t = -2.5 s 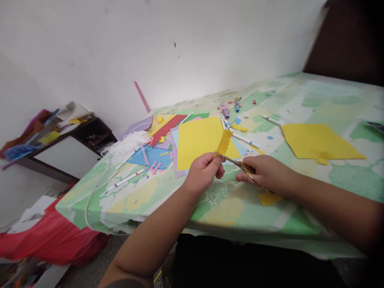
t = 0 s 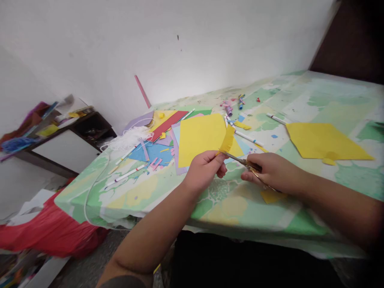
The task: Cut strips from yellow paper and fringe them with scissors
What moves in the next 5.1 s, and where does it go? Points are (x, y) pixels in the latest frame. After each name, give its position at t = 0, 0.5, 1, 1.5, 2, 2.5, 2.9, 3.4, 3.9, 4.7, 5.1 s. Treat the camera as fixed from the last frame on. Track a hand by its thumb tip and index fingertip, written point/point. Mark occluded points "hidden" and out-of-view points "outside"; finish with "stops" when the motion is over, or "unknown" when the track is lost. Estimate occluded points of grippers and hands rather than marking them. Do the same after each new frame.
fringed yellow paper strip: (227, 140) (232, 139) (233, 140) (232, 139) (229, 139) (232, 140) (232, 139) (227, 148) (230, 139) (227, 147) (226, 146)

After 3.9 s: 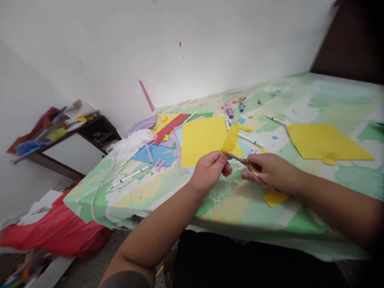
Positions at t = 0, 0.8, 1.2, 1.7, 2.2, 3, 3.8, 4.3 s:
fringed yellow paper strip: (230, 140) (228, 147) (226, 147) (227, 142) (225, 147) (226, 145) (226, 145) (219, 142)

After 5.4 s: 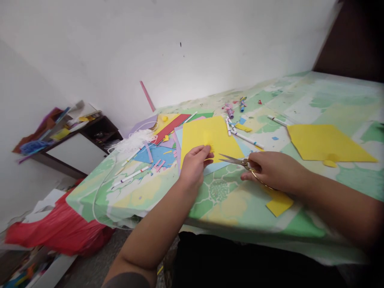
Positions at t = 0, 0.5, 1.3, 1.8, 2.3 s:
gold-handled scissors: (244, 162) (261, 142) (262, 139) (258, 104) (349, 118)
fringed yellow paper strip: (209, 144) (233, 149) (249, 167) (259, 118) (258, 122)
left hand: (211, 147)/(209, 150) (226, 160)/(226, 164) (238, 179)/(239, 172) (236, 180)/(234, 170) (285, 237)/(285, 202)
right hand: (240, 176)/(257, 173) (240, 155)/(242, 150) (243, 157)/(251, 155) (250, 114)/(263, 112) (327, 121)/(347, 128)

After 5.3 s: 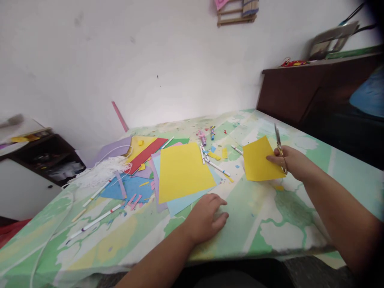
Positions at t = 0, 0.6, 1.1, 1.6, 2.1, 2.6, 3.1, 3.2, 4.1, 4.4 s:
gold-handled scissors: (280, 148) (235, 162) (253, 168) (237, 187) (236, 208) (238, 219) (249, 225) (246, 226) (244, 226) (241, 232)
trimmed yellow paper sheet: (261, 159) (201, 177) (219, 178) (193, 176) (196, 190) (219, 197) (243, 241) (245, 245) (240, 245) (245, 253)
left hand: (226, 216)/(228, 206) (206, 186)/(206, 175) (212, 192)/(211, 187) (201, 182)/(202, 181) (199, 180)/(202, 184) (218, 200)/(212, 204) (218, 215)/(214, 220) (218, 217)/(215, 223) (215, 219)/(211, 222) (216, 221)/(214, 223)
right hand: (267, 154)/(274, 155) (219, 174)/(229, 174) (231, 172)/(241, 175) (223, 193)/(232, 197) (226, 216)/(243, 224) (227, 228)/(239, 234) (238, 235)/(250, 244) (236, 237)/(249, 248) (233, 237)/(244, 248) (231, 243)/(243, 255)

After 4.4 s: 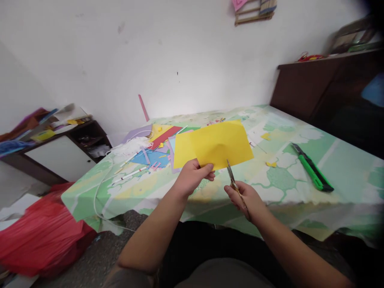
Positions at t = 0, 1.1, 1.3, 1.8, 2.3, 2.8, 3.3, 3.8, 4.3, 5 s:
gold-handled scissors: (233, 181) (234, 185) (233, 185) (235, 199) (249, 168) (244, 163) (226, 189) (223, 187) (223, 209) (225, 229)
trimmed yellow paper sheet: (222, 145) (220, 143) (221, 142) (211, 141) (220, 159) (216, 146) (211, 152) (209, 158) (208, 182) (213, 194)
left hand: (214, 165)/(213, 169) (212, 164)/(209, 170) (210, 164)/(208, 170) (196, 161)/(193, 162) (201, 163)/(201, 162) (214, 161)/(214, 164) (202, 153)/(203, 152) (204, 173)/(204, 175) (204, 190)/(205, 191) (208, 204)/(209, 206)
right hand: (224, 186)/(232, 196) (223, 189)/(232, 200) (223, 191)/(232, 201) (229, 209)/(237, 216) (227, 169)/(229, 162) (229, 166)/(228, 170) (219, 197)/(229, 203) (217, 194)/(226, 204) (216, 219)/(226, 231) (217, 234)/(224, 247)

